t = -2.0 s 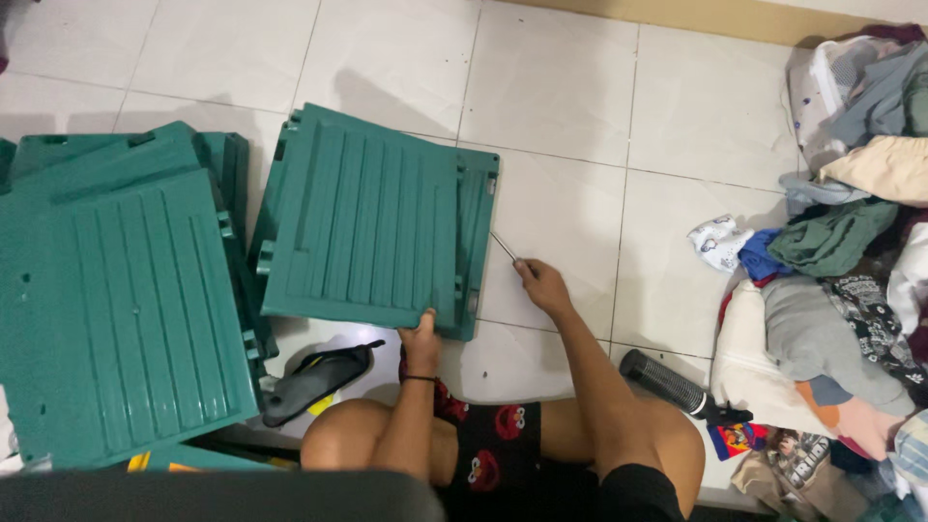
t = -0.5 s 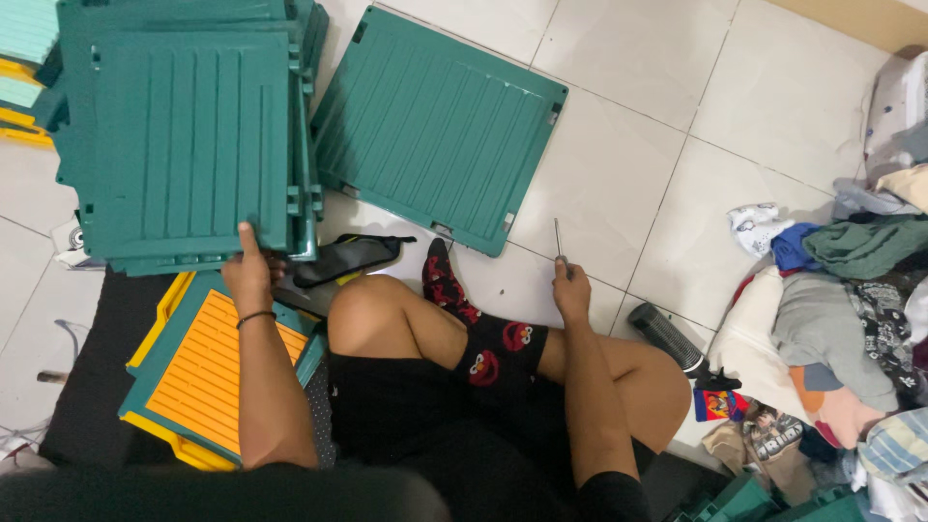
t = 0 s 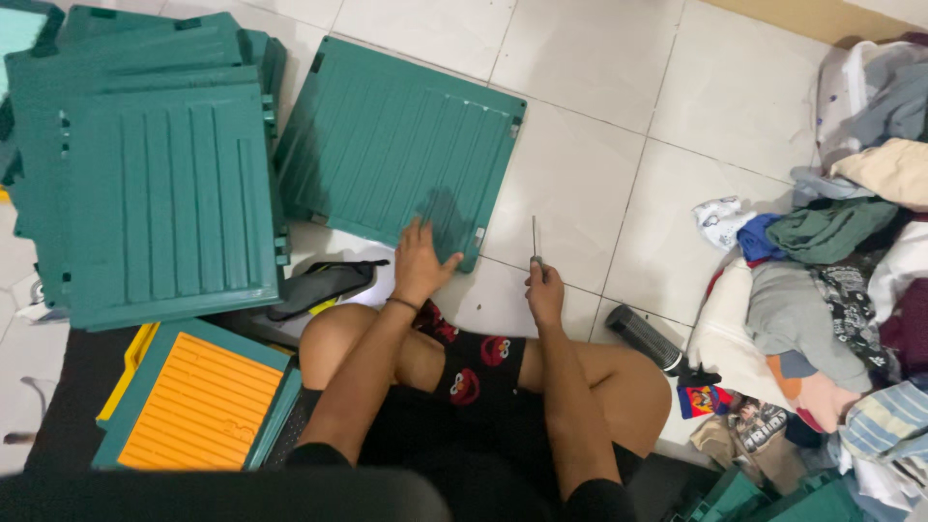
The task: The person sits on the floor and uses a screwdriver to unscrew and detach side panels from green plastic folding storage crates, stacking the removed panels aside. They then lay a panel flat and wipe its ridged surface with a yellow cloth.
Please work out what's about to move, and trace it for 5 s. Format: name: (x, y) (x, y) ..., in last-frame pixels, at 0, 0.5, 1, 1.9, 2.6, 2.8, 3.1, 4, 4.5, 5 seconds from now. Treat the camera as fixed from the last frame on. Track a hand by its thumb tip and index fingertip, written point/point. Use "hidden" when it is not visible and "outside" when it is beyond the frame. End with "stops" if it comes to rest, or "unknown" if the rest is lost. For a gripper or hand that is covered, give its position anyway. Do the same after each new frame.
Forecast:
green ridged crate panel: (397, 152) (406, 139) (503, 147) (538, 178) (531, 192) stops
screwdriver: (535, 254) (605, 281) (622, 288) (613, 280) (704, 417) (661, 450) (661, 439) (675, 430) stops
black spray bottle: (652, 344) (652, 344) (652, 344) (652, 344) (652, 344) (652, 344) (652, 344) (651, 360) (587, 352) (879, 507)
left hand: (460, 257)/(427, 219) (485, 248)/(483, 200) (438, 219)/(438, 206) (469, 256)/(491, 234) (428, 271)/(424, 235) (428, 272)/(421, 237) (432, 273)/(426, 238) (491, 311)/(488, 273) (579, 381)/(578, 331) (494, 370)/(492, 316)
right hand: (534, 258)/(530, 266) (608, 287)/(597, 289) (625, 295)/(612, 295) (621, 286)/(609, 287) (692, 422)/(710, 429) (655, 443)/(670, 433) (650, 426)/(666, 420) (717, 367)/(730, 368) (645, 374)/(675, 363) outside

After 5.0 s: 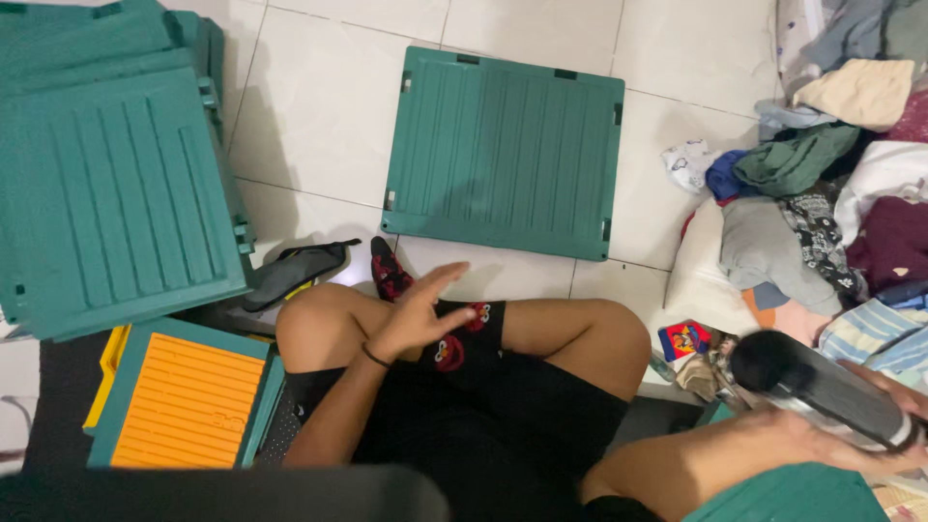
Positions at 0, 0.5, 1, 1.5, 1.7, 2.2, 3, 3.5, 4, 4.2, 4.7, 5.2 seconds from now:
green ridged crate panel: (503, 154) (503, 154) (503, 154) (503, 154) (503, 154) (503, 154) (492, 144) (493, 135) (487, 131) (487, 131) (495, 141) (495, 141)
black spray bottle: (829, 394) (580, 403) (588, 271) (486, 273) (483, 279) (477, 287) (579, 222) (497, 174) (495, 189) (572, 200) (664, 290) (639, 285)
left hand: (473, 316)/(466, 266) (406, 243)/(399, 222) (413, 239)/(408, 219) (485, 331)/(493, 304) (462, 323)/(470, 296) (346, 204)/(342, 189) (382, 208)/(370, 189) (373, 202)/(369, 187) (368, 203)/(365, 189) (369, 205)/(365, 191) (369, 213)/(364, 197) (353, 211)/(351, 194)
right hand: (907, 416)/(894, 398) (622, 383)/(622, 347) (632, 259)/(645, 229) (478, 239)/(474, 219) (474, 242)/(467, 230) (480, 253)/(477, 241) (593, 177)/(591, 179) (492, 128)/(493, 128) (488, 148)/(490, 142) (574, 158)/(574, 157) (643, 264)/(641, 255) (612, 270)/(614, 260)

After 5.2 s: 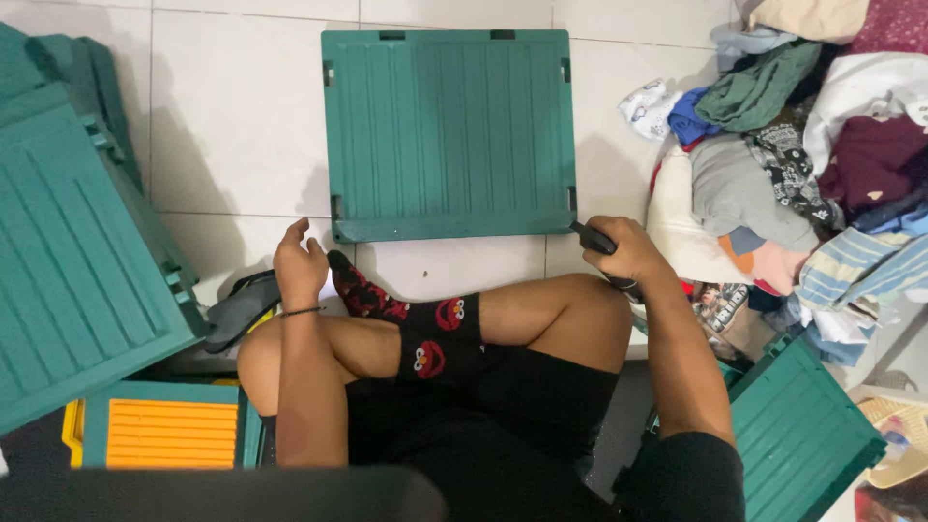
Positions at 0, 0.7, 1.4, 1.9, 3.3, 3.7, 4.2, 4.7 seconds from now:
green ridged crate panel: (450, 135) (446, 128) (437, 133) (443, 143) (443, 143) (443, 143) (435, 120) (436, 123)
black spray bottle: (618, 268) (487, 223) (601, 215) (632, 251) (642, 236) stops
yellow and gray cloth: (241, 309) (241, 309) (241, 309) (241, 309) (239, 368) (507, 271) (513, 218) (377, 228)
left hand: (310, 237)/(303, 219) (329, 242)/(330, 221) (324, 242)/(321, 221) (253, 285)/(251, 269) (286, 374)/(270, 369) (417, 304)/(423, 296) (352, 243)/(340, 187) (331, 220)/(339, 189)
right hand: (589, 254)/(589, 242) (436, 200)/(441, 191) (585, 170)/(584, 168) (639, 239)/(643, 221) (428, 361)/(422, 349) (486, 300)/(491, 290) (493, 224)/(479, 202) (358, 239)/(337, 224)

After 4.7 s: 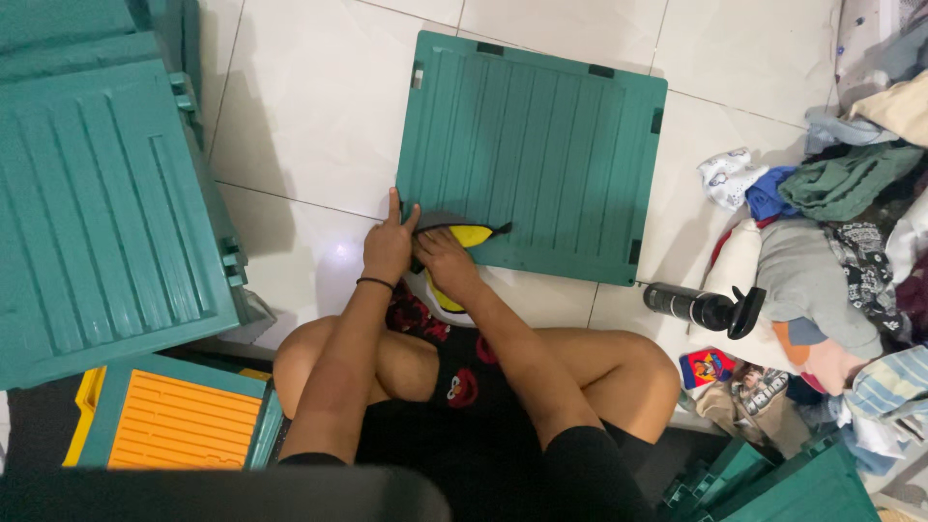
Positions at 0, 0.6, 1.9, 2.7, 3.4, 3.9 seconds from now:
green ridged crate panel: (529, 158) (528, 158) (540, 139) (535, 131) (535, 123) (524, 116)
yellow and gray cloth: (451, 255) (615, 280) (513, 150) (493, 187) (490, 65) (456, 158)
left hand: (403, 235)/(417, 205) (413, 255)/(415, 210) (431, 169)/(410, 137) (423, 160)/(403, 134) (425, 155)/(403, 128) (427, 158)/(385, 126)
right hand: (429, 262)/(411, 243) (578, 299)/(591, 260) (479, 145)/(482, 112) (456, 197)/(457, 160) (451, 60)/(457, 20) (427, 183)/(410, 156)

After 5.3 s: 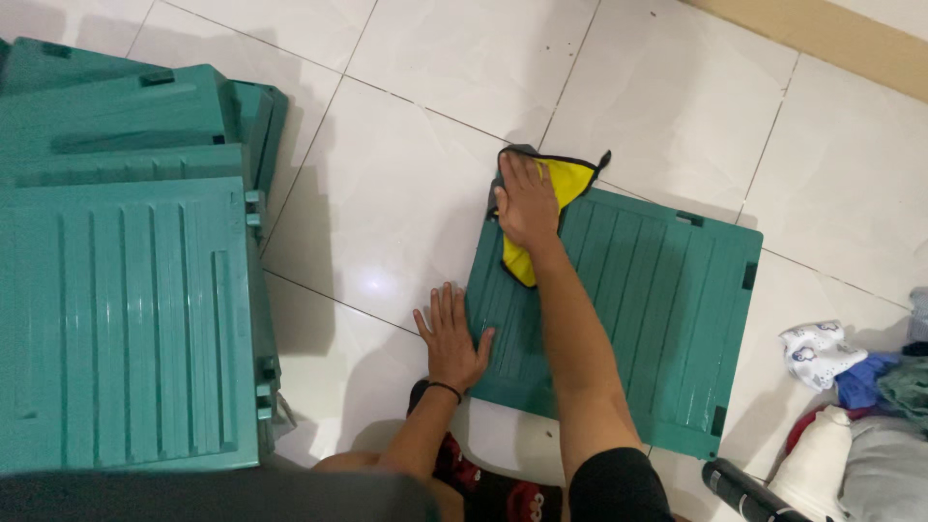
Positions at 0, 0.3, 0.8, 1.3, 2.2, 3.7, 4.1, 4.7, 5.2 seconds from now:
yellow and gray cloth: (538, 203) (529, 275) (534, 242) (536, 279) (554, 247) (582, 312) (547, 317) (515, 295) (516, 303)
left hand: (490, 328)/(456, 291) (485, 325)/(456, 291) (484, 331)/(456, 295) (485, 331)/(458, 294) (483, 334)/(457, 293) (493, 330)/(462, 297) (487, 330)/(461, 300) (486, 335)/(443, 297) (414, 332)/(374, 316)
right hand: (499, 187)/(505, 153) (492, 259)/(505, 226) (495, 229)/(519, 192) (492, 268)/(523, 233) (517, 225)/(547, 190) (546, 289)/(573, 258) (505, 300)/(514, 263) (479, 293)/(476, 256) (474, 303)/(470, 265)

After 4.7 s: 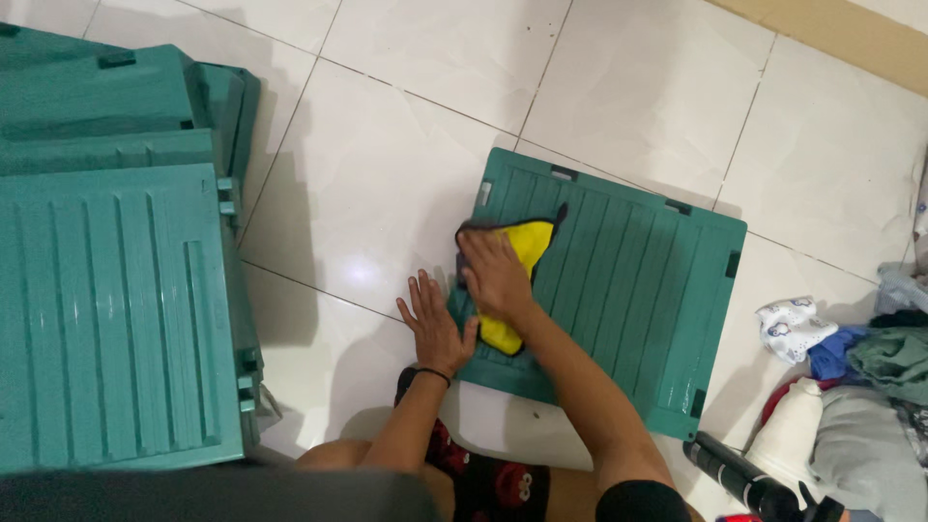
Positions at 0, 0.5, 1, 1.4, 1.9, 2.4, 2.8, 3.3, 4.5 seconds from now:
green ridged crate panel: (592, 291) (591, 301) (586, 304) (587, 310) stops
yellow and gray cloth: (503, 274) (505, 282) (484, 384) (510, 420) (504, 415) (508, 421) (516, 417) (525, 410) (534, 412)
left hand: (475, 315)/(432, 278) (404, 314)/(364, 299) (452, 306)/(449, 286) (454, 308)/(443, 279) (453, 307)/(451, 286) stops
right hand: (468, 273)/(464, 237) (463, 283)/(459, 246) (439, 400)/(435, 365) (479, 459)/(464, 423) (473, 443)/(460, 413) (480, 445)/(466, 415) (476, 435)/(469, 398) (482, 427)/(480, 399) (511, 423)/(525, 389)

